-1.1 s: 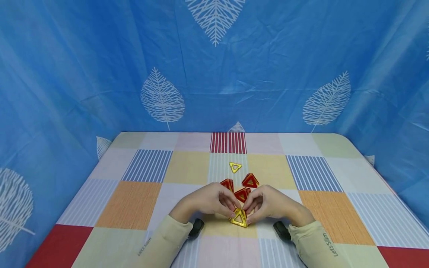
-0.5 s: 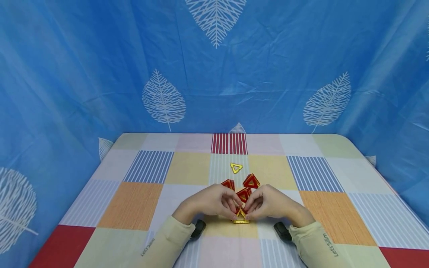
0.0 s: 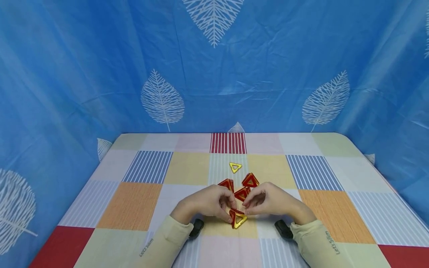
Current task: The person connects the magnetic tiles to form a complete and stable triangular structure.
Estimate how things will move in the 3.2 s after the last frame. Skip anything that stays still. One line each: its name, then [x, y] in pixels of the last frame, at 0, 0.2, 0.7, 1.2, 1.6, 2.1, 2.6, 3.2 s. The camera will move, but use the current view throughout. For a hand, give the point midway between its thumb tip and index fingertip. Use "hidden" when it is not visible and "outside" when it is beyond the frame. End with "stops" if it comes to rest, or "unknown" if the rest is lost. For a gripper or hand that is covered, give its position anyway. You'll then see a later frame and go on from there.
yellow triangular magnetic tile: [235, 167] [235, 167] [235, 167] [234, 167] [237, 162] [245, 165] [255, 202] [244, 214]
right hand: [247, 211] [249, 190] [242, 164] [238, 168] [240, 164] [248, 166] [259, 202] [247, 215]

